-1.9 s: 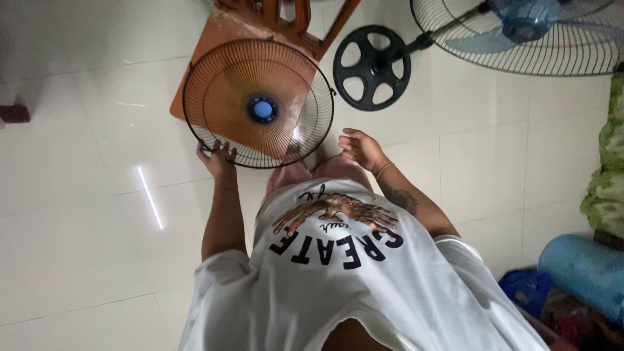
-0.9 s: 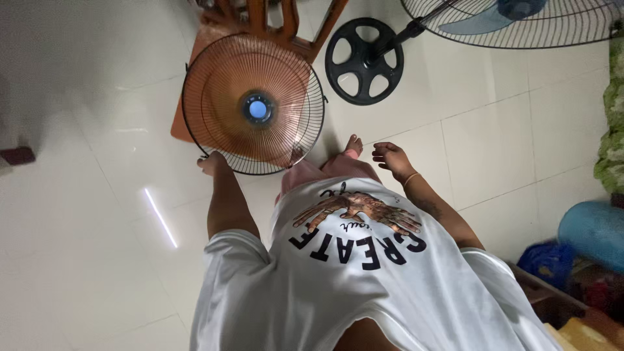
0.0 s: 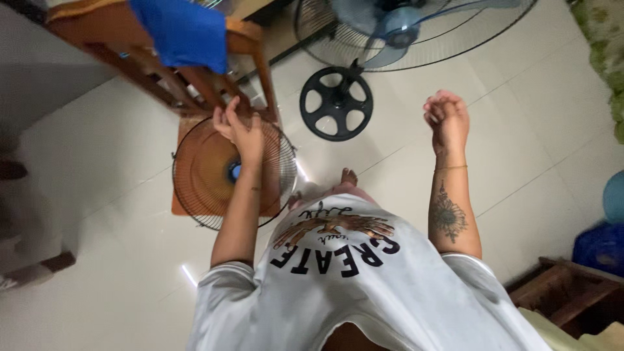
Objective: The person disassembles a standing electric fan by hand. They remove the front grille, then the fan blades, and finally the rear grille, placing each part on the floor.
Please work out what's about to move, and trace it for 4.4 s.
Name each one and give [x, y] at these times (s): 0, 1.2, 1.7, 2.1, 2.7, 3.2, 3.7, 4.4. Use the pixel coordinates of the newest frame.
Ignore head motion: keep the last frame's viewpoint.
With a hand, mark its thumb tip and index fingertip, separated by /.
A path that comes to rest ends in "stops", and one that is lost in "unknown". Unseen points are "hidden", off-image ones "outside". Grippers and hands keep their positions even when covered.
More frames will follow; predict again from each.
translucent blue fan blades: [400, 26] [376, 13] [376, 3] [370, 1] [374, 2] outside outside outside
small dark blade cap nut: [399, 38] [372, 28] [372, 18] [366, 16] [371, 16] [375, 12] [369, 14] [365, 15]
black standing fan with rear grille: [400, 15] outside outside outside outside outside outside outside
left hand: [255, 116]/[236, 98] outside outside outside outside outside [369, 24]/[351, 18] [370, 24]/[352, 33]
right hand: [445, 100]/[442, 94] outside outside outside outside outside outside [404, 1]/outside

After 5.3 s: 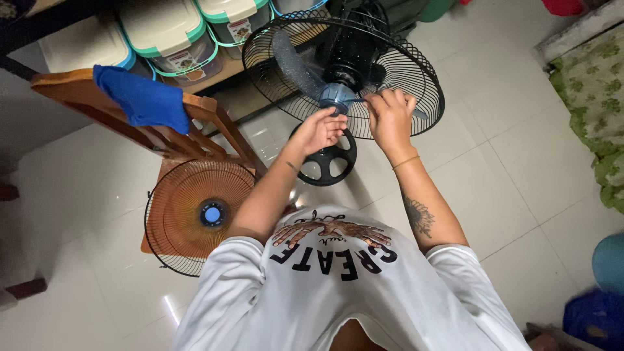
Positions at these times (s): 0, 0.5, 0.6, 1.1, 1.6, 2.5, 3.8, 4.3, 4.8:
left hand: [330, 109]/[345, 120] [332, 108]/[338, 121] [334, 109]/[336, 121] [330, 112]/[342, 122] [333, 113]/[337, 122] [337, 112]/[324, 109] stops

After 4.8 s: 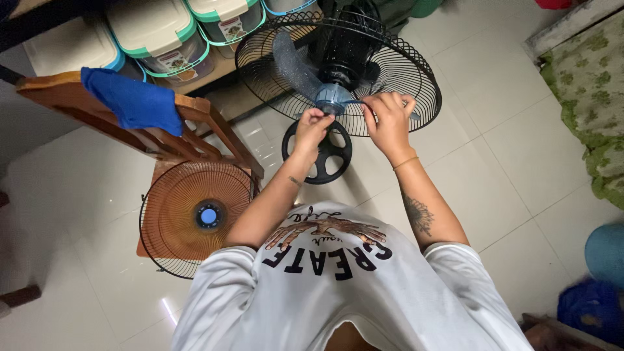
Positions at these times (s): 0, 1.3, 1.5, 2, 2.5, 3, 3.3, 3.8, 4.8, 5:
left hand: [333, 114]/[321, 112] [319, 113]/[321, 119] [321, 114]/[322, 115] [321, 113]/[324, 115] [321, 112]/[324, 114] [322, 110]/[322, 115] [330, 112]/[319, 112] [332, 115]/[321, 112] [319, 112]/[323, 115] [328, 114]/[314, 112]

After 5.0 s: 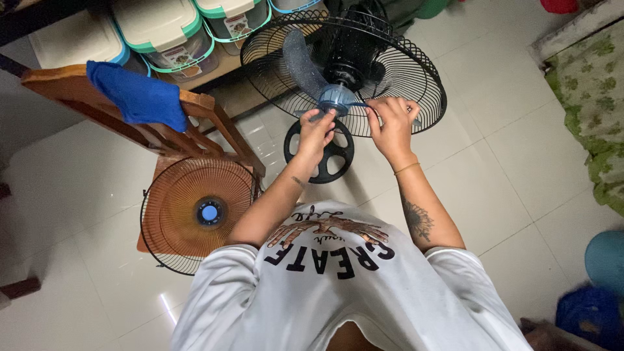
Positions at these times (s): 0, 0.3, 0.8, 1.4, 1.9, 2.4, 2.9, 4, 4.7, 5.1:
translucent blue fan blades: [336, 98] [336, 98] [336, 96] [337, 98] [337, 101] [341, 109] [332, 129] [288, 176] [219, 215] [188, 223]
small dark blade cap nut: [331, 112] [331, 114] [330, 113] [323, 119] [317, 126] [316, 131] [308, 143] [244, 202] [161, 242] [150, 256]
left hand: [331, 112]/[317, 111] [323, 109]/[332, 112] [321, 112]/[325, 117] [333, 118]/[320, 113] [321, 128]/[315, 118] [317, 135]/[316, 121] [307, 148]/[307, 135] [237, 208]/[239, 196] [156, 247]/[155, 236] [145, 261]/[142, 252]
right hand: [366, 110]/[368, 105] [366, 109]/[367, 106] [366, 109]/[367, 105] [366, 109]/[367, 106] [368, 111]/[368, 106] [373, 115]/[373, 113] [369, 141]/[366, 137] [314, 178]/[316, 173] [222, 209]/[222, 204] [184, 216]/[177, 213]

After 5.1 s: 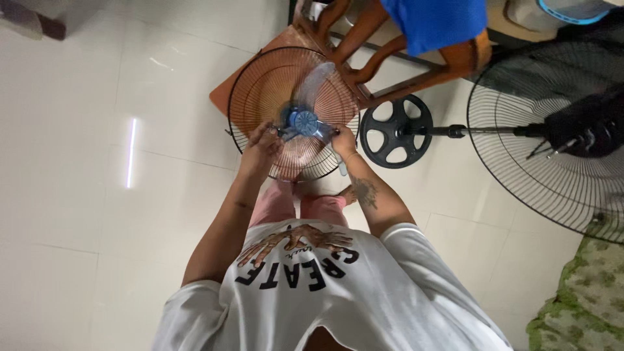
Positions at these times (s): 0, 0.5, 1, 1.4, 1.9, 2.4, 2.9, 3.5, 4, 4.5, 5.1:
small dark blade cap nut: [276, 131] [272, 129] [303, 156] [329, 171] [347, 156] [347, 156] [347, 156] [347, 156] [347, 156] [347, 156] hidden
black standing fan with rear grille: [577, 135] [577, 135] [577, 135] [577, 135] [577, 135] [577, 135] [577, 135] [601, 95] [590, 97] stops
left hand: [273, 133]/[271, 120] [272, 137]/[268, 127] [305, 153]/[296, 144] [325, 165]/[321, 160] [351, 161]/[344, 140] [422, 152]/[429, 135] [547, 96]/[566, 52] outside outside [623, 7]/outside outside
right hand: [330, 124]/[325, 114] [310, 122]/[307, 108] [345, 161]/[337, 153] [361, 191]/[353, 187] [390, 183]/[391, 175] [480, 173]/[491, 168] outside outside outside outside outside

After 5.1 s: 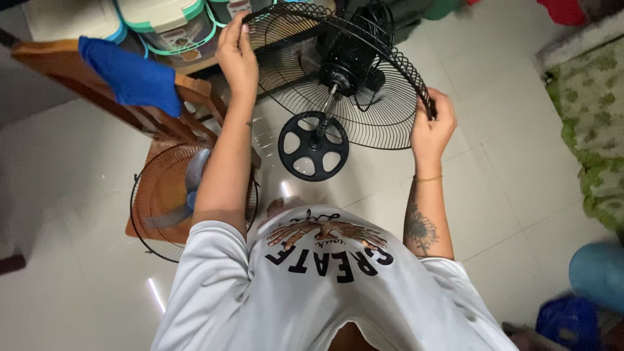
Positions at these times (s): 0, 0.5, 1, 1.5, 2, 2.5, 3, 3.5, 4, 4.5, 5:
black standing fan with rear grille: [339, 76] [363, 64] [373, 52] [378, 56] [372, 68] [373, 65] [371, 65] [375, 68] [367, 69] [367, 70] [368, 82]
left hand: [244, 25]/[245, 11] outside outside [380, 65]/[369, 3] [360, 50]/[373, 8] [362, 30]/[374, 22] [359, 29]/[373, 21] [362, 44]/[377, 14] [359, 19]/[371, 15] [362, 13]/[374, 14] [395, 55]/[393, 45]
right hand: [422, 99]/[426, 93] [389, 124]/[408, 116] [358, 136]/[385, 104] [392, 108]/[392, 95] [410, 81]/[420, 54] [427, 69]/[434, 47] [431, 79]/[441, 57] [379, 100]/[392, 41] [370, 99]/[381, 35] [369, 100]/[384, 39] [382, 79]/[382, 50]

